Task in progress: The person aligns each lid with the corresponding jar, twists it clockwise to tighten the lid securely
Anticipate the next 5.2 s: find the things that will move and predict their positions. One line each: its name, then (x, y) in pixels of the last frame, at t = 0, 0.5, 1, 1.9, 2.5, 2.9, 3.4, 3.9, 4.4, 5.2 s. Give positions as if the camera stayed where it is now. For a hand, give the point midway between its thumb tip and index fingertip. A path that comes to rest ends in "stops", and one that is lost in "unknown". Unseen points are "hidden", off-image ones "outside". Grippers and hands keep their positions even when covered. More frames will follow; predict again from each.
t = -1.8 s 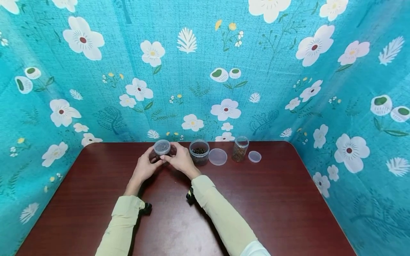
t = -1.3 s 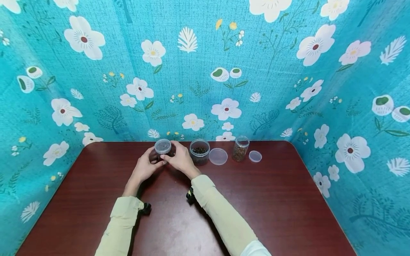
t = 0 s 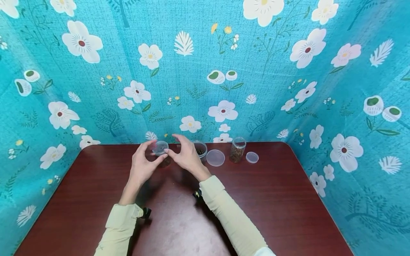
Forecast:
wide clear jar of dark beans: (201, 151) (201, 151) (201, 151) (201, 151) (198, 152) (198, 151) (198, 151) (197, 152) (196, 154) (193, 160)
large translucent round lid: (215, 158) (215, 158) (215, 158) (215, 158) (212, 157) (211, 156) (211, 157) (211, 157) (211, 159) (210, 165)
left hand: (164, 149) (180, 152) (190, 155) (195, 155) (198, 154) (199, 153) (201, 152) (200, 153) (200, 153) (198, 158)
right hand: (171, 142) (185, 143) (201, 143) (211, 155) (211, 157) (213, 154) (214, 154) (214, 159) (213, 161) (211, 166)

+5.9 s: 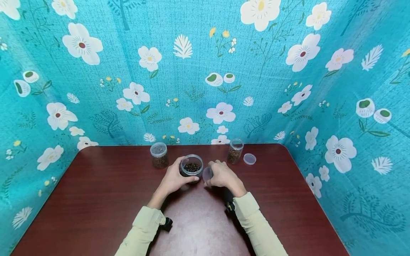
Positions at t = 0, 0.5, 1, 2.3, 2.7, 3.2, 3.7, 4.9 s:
wide clear jar of dark beans: (192, 167) (193, 175) (195, 181) stops
large translucent round lid: (208, 174) (210, 181) (212, 185) (214, 186) (215, 182) (216, 176) (219, 170) (215, 170)
left hand: (196, 167) (198, 175) (200, 181) stops
right hand: (210, 175) (212, 181) (214, 186) (216, 188) (215, 182) (216, 175) (219, 168) (218, 174)

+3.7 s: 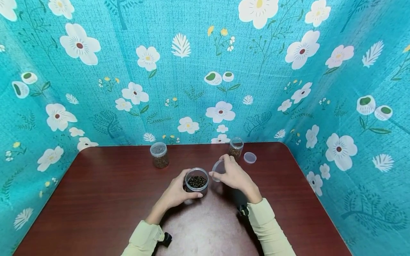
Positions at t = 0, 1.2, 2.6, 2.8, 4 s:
large translucent round lid: (219, 169) (214, 170) (203, 179) stops
right hand: (219, 168) (218, 174) (202, 179) stops

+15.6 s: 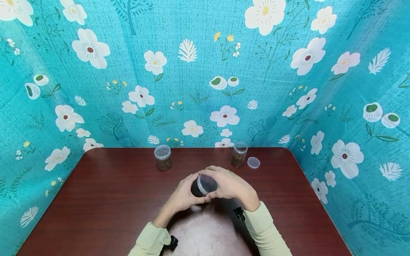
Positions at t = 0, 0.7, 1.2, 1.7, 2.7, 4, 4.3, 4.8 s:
wide clear jar of dark beans: (198, 188) (199, 187) (200, 188) (200, 189) (197, 187) (202, 181) (202, 179) (203, 174)
large translucent round lid: (208, 183) (208, 182) (210, 183) (208, 184) (206, 183) (203, 174) (204, 172) (204, 167)
left hand: (211, 186) (211, 186) (213, 187) (212, 187) (209, 186) (207, 178) (209, 176) (205, 172)
right hand: (205, 186) (206, 185) (206, 184) (206, 185) (201, 186) (207, 179) (209, 177) (208, 171)

